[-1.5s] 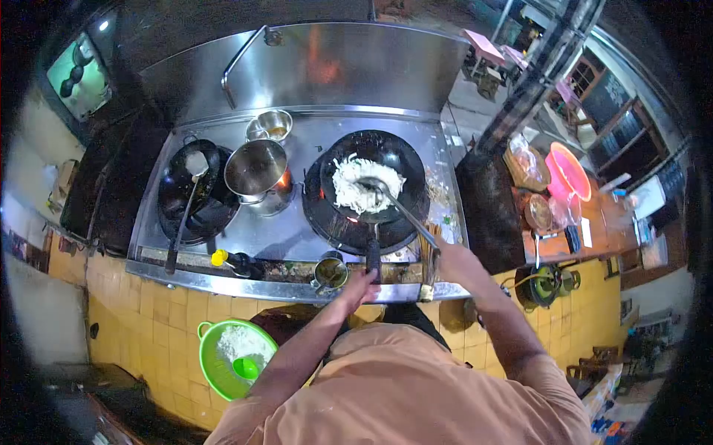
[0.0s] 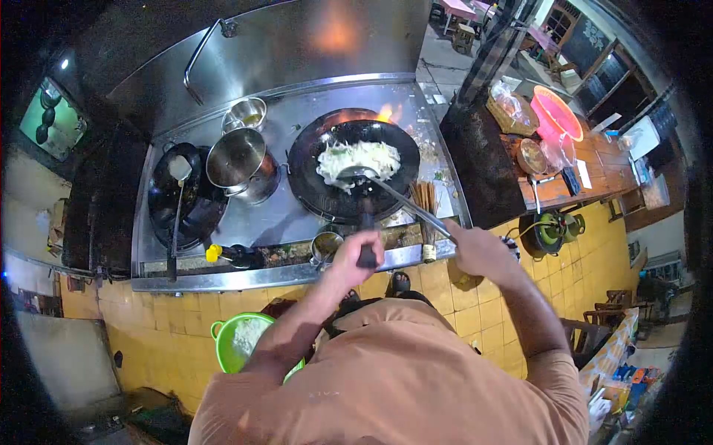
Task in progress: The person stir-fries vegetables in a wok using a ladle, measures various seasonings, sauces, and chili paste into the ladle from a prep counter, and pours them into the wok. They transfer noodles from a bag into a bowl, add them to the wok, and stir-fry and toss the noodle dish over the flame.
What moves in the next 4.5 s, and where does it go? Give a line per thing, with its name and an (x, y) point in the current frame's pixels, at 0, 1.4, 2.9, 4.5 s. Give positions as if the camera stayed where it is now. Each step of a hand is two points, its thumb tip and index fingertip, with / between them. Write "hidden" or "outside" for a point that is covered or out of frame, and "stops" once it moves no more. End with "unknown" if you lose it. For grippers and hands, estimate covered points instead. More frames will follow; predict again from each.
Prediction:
long steel ladle: (403, 200) (415, 174) (432, 175) (418, 203)
left hand: (374, 237)/(378, 236) (370, 227)/(371, 227) (383, 257)/(384, 260) (385, 248)/(380, 255)
right hand: (468, 253)/(458, 226) (464, 213)/(456, 207) (501, 232)/(491, 204) (486, 243)/(471, 217)

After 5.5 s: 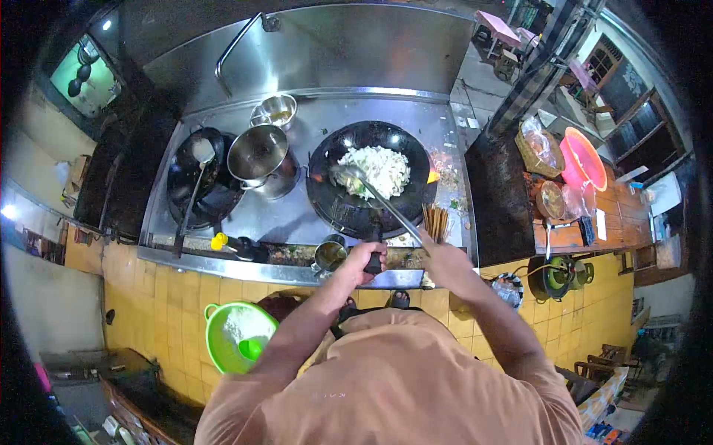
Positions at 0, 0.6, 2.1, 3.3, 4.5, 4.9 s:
long steel ladle: (387, 205) (426, 202) (449, 206) (425, 232) (454, 205) (429, 196)
left hand: (383, 247)/(383, 246) (373, 278)/(373, 278) (381, 266)/(380, 268) (379, 258)/(377, 263) (382, 264)/(380, 266) (379, 244)/(381, 247)
right hand: (444, 254)/(435, 228) (472, 260)/(469, 235) (502, 268)/(500, 243) (488, 285)/(479, 256) (495, 256)/(493, 232) (464, 229)/(455, 218)

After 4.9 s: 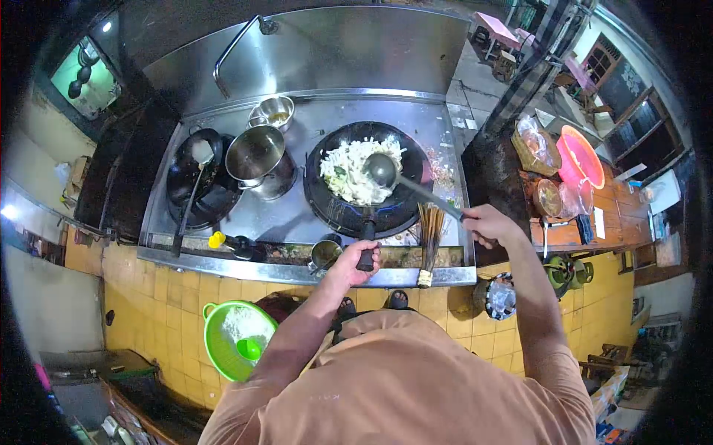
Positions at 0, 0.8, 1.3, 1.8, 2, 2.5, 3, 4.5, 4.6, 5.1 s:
black wok with handle: (367, 174) (365, 186) (362, 189) (356, 202) (348, 196) (362, 192) (369, 179) hidden hidden hidden
long steel ladle: (423, 194) (411, 226) (406, 223) (399, 244) (394, 240) (403, 234) (403, 231) outside outside outside
left hand: (374, 242)/(376, 245) (370, 252)/(366, 257) (368, 277)/(365, 284) (364, 308)/(362, 316) (365, 276)/(360, 280) (362, 299)/(359, 301) (366, 245)/(368, 248) outside outside outside
right hand: (458, 226)/(450, 216) (475, 283)/(467, 252) (458, 284)/(450, 254) (456, 306)/(446, 271) (450, 303)/(440, 269) (448, 302)/(442, 273) (433, 301)/(434, 276) outside outside outside

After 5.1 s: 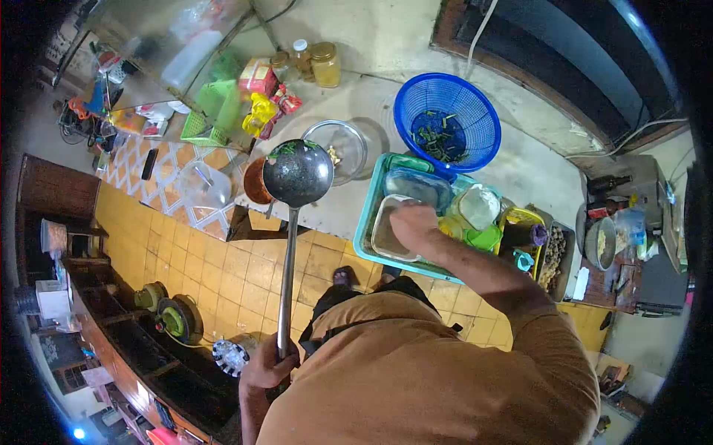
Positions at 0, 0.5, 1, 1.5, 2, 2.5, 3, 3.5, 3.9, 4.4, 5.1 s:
long steel ladle: (290, 254) (291, 246) (306, 255) (304, 263) (303, 257) (314, 256) (308, 258) (306, 260) (310, 256) (308, 258) (320, 255)
small metal spoon: hidden (397, 238) (418, 231) (409, 236) (401, 240) (409, 218) (398, 205) (402, 220) (405, 232) (408, 244) (412, 247)
left hand: (295, 359)/(292, 353) (264, 344)/(262, 336) (252, 344)/(255, 335) (258, 351)/(261, 342) (258, 354)/(258, 345) (262, 350)/(266, 340) (260, 356)/(263, 347) (260, 354)/(261, 349) (259, 353)/(260, 346) (265, 357)/(263, 349) (272, 357)/(276, 345)
right hand: (403, 224)/(406, 224) (412, 234)/(416, 232) (446, 237)/(444, 236) (429, 224)/(429, 220) (420, 241)/(418, 240) (436, 234)/(435, 232) (419, 227)/(421, 222) (408, 237)/(410, 234) (402, 235)/(407, 233) (430, 251)/(429, 247) (440, 250)/(436, 251)

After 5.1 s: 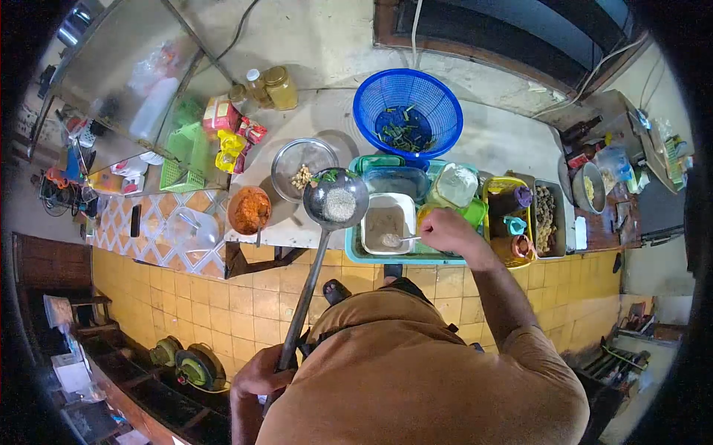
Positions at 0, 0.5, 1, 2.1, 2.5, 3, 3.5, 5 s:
long steel ladle: (314, 268) (328, 268) (325, 257) (314, 265) (314, 271) (315, 269) (320, 266) (312, 272)
small metal spoon: (401, 239) (382, 189) (408, 179) (391, 173) (388, 187) (392, 184) (387, 170) (386, 188)
left hand: (292, 376)/(294, 365) (311, 374)/(311, 362) (332, 372)/(330, 364) (308, 365)/(307, 355) (309, 369)/(311, 355) (309, 370)/(309, 360) (312, 370)/(312, 354) (306, 374)/(309, 360)
right hand: (429, 235)/(426, 237) (411, 201)/(407, 195) (427, 175)/(426, 174) (416, 173)/(413, 173) (406, 182)/(408, 180) (406, 179)/(410, 179) (411, 176)/(412, 173) (397, 183)/(399, 182)

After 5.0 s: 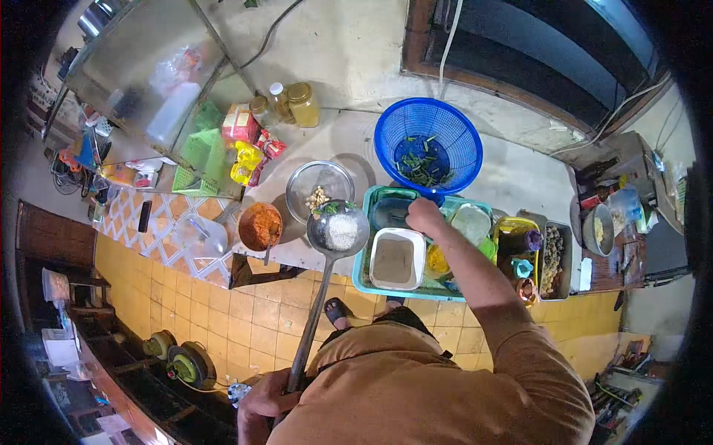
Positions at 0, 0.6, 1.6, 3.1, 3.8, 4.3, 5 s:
long steel ladle: (317, 298) (324, 291) (321, 288) (464, 311) (437, 337) stops
small metal spoon: (399, 219) (412, 202) (393, 213) hidden hidden hidden hidden
dark sauce bottle with orange cap: (524, 290) (524, 290) (524, 290) (566, 278) (538, 265) (535, 272) (539, 271)
left hand: (301, 395)/(305, 381) (305, 389)/(309, 375) (296, 385)/(297, 371) (417, 402)/(417, 388) (380, 408)/(381, 393) stops
right hand: (410, 216)/(412, 215) (429, 211)/(431, 206) (421, 222)/(416, 214) (544, 280)/(555, 266) (545, 293)/(548, 262) (547, 291)/(547, 261) (552, 290)/(551, 261)

